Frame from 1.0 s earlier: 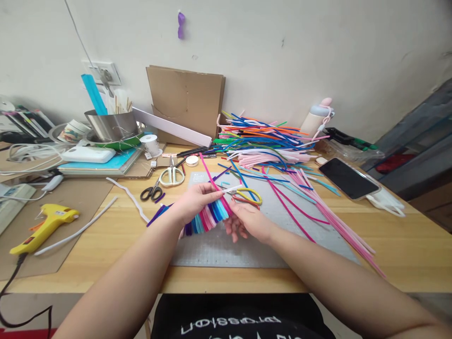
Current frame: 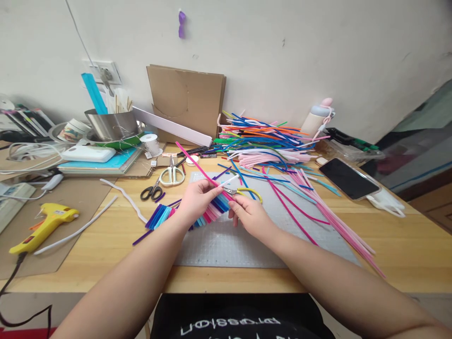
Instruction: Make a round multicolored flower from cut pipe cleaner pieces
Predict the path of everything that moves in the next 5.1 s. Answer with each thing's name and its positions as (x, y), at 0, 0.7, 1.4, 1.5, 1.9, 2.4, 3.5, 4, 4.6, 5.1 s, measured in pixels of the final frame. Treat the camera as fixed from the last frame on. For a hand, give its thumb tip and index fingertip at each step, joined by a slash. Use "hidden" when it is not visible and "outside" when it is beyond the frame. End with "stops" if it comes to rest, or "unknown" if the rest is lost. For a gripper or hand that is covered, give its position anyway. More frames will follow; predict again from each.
multicolored pipe cleaner fringe on white stem: (203, 215) (205, 213) (204, 216) (204, 217) (206, 217) (206, 221) (185, 217) (189, 217) (209, 226) (206, 219)
magenta pipe cleaner: (209, 179) (207, 178) (211, 182) (211, 180) (216, 181) (222, 184) (247, 254) (245, 241) (245, 250) (246, 234)
left hand: (226, 188)/(223, 190) (224, 185)/(220, 187) (227, 189)/(224, 192) (230, 193)/(227, 192) (228, 195)/(225, 197) (231, 202)/(227, 206) (230, 210)/(232, 211) (233, 206)/(233, 211) (233, 206)/(231, 210) (228, 192)/(223, 197)
right hand: (229, 202)/(230, 213) (227, 203)/(227, 207) (227, 204)/(225, 206) (228, 203)/(225, 205) (230, 200)/(226, 204) (237, 199)/(235, 195) (230, 212)/(236, 213) (230, 209)/(236, 210) (231, 208)/(235, 208) (229, 207)/(230, 212)

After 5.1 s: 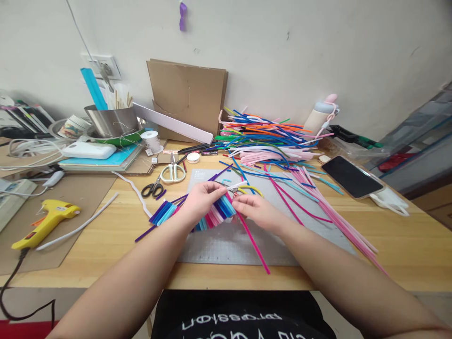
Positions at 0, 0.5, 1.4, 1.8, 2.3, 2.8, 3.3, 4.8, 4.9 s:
magenta pipe cleaner: (248, 232) (256, 221) (241, 212) (247, 219) (243, 221) (232, 204) (231, 208) (225, 193) (225, 193)
left hand: (230, 189)/(225, 194) (228, 185)/(223, 191) (225, 186)/(223, 191) (224, 181)/(221, 187) (224, 183)/(221, 188) (228, 187)/(224, 191) (221, 181)/(217, 188) (227, 187)/(223, 193) (226, 187)/(222, 192)
right hand: (231, 204)/(231, 210) (233, 201)/(237, 216) (226, 206)/(229, 219) (232, 200)/(236, 206) (231, 207)/(234, 206) (233, 209)/(235, 209) (234, 203)/(235, 235) (228, 207)/(233, 221) (229, 206)/(232, 220)

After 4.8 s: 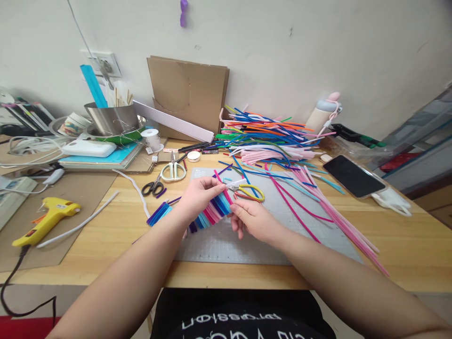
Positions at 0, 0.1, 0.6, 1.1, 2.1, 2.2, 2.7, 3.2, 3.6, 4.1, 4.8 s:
multicolored pipe cleaner fringe on white stem: (205, 215) (205, 215) (205, 214) (205, 214) (205, 215) (205, 215) (205, 213) (206, 214) (206, 214) (208, 224) (207, 228)
magenta pipe cleaner: (226, 192) (226, 192) (224, 189) (225, 189) (225, 190) (225, 190) (225, 188) (226, 187) (227, 189) (233, 206) (232, 214)
left hand: (228, 186)/(224, 191) (227, 186)/(223, 191) (226, 182)/(221, 188) (226, 182)/(220, 188) (224, 187)/(225, 188) (225, 187)/(225, 188) (224, 184)/(221, 186) (229, 185)/(224, 187) (229, 185)/(224, 187) (235, 205)/(233, 207) (232, 212)/(228, 215)
right hand: (229, 206)/(233, 220) (229, 205)/(233, 219) (232, 200)/(232, 213) (233, 198)/(233, 211) (233, 201)/(233, 215) (232, 202)/(233, 216) (231, 204)/(232, 210) (232, 199)/(232, 213) (231, 202)/(234, 217) (234, 202)/(236, 203) (233, 213)/(235, 210)

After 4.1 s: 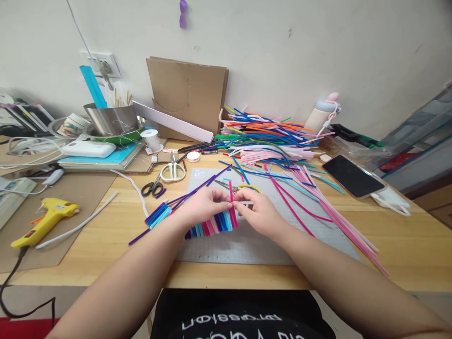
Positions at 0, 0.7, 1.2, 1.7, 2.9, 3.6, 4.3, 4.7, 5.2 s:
left hand: (234, 205)/(232, 207) (231, 212)/(227, 215) (233, 200)/(228, 195) (234, 201)/(229, 199) (235, 203)/(231, 200) (236, 208)/(232, 205) (235, 209)/(233, 208) (235, 208)/(232, 207) (232, 200)/(229, 200)
right hand: (233, 202)/(235, 203) (232, 213)/(234, 210) (231, 202)/(232, 202) (232, 202)/(234, 200) (233, 204)/(236, 205) (233, 205)/(232, 202) (234, 208)/(233, 206) (235, 204)/(235, 203) (234, 198)/(234, 201)

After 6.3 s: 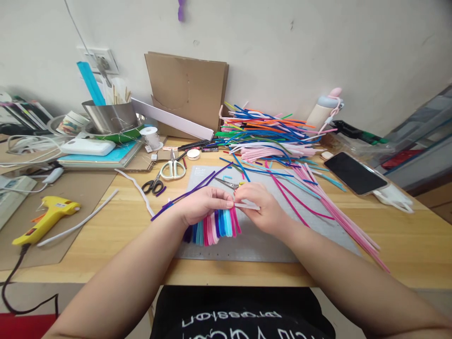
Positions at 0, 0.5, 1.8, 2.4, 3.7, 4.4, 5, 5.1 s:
magenta pipe cleaner: (235, 218) (233, 200) (230, 205) (227, 196) (225, 210) (224, 211) (234, 212) (235, 211)
scissors with yellow and red handles: (240, 186) (240, 186) (242, 191) (258, 180) (248, 205) (249, 197) (241, 188) (241, 188)
left hand: (235, 206)/(232, 207) (233, 201)/(232, 202) (234, 200)/(230, 205) (230, 192)/(225, 191) (230, 199)/(223, 188) (230, 197)/(221, 188) (236, 202)/(232, 199) (236, 201)/(231, 198)
right hand: (236, 205)/(234, 205) (234, 197)/(232, 203) (246, 199)/(244, 197) (257, 171)/(249, 186) (252, 218)/(246, 214) (236, 202)/(247, 207) (241, 187)/(237, 193) (239, 191)/(237, 191)

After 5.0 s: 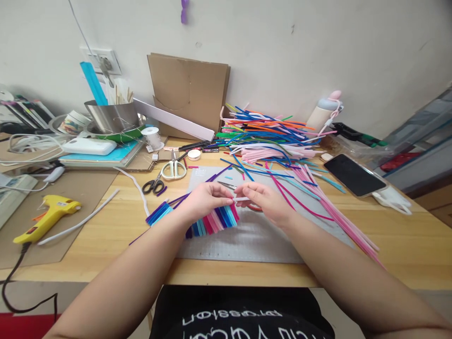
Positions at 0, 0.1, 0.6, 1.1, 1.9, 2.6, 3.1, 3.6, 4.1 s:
multicolored pipe cleaner fringe on white stem: (208, 222) (210, 222) (213, 222) (215, 223) (215, 221) (214, 222) (213, 224) (208, 236) (208, 235)
magenta pipe cleaner: (235, 212) (236, 211) (238, 210) (242, 211) (240, 206) (239, 209) (240, 211) (236, 236) (234, 236)
left hand: (237, 202)/(233, 199) (237, 201)/(232, 198) (235, 199)/(231, 197) (233, 202)/(236, 198) (233, 200)/(232, 199) (233, 201)/(230, 200) (235, 202)/(231, 201) (236, 225)/(236, 223) (236, 223)/(234, 221)
right hand: (243, 187)/(238, 193) (241, 191)/(238, 191) (231, 198)/(235, 199) (237, 198)/(240, 200) (237, 195)/(239, 198) (234, 198)/(237, 200) (239, 193)/(237, 200) (240, 223)/(242, 231) (236, 222)/(241, 226)

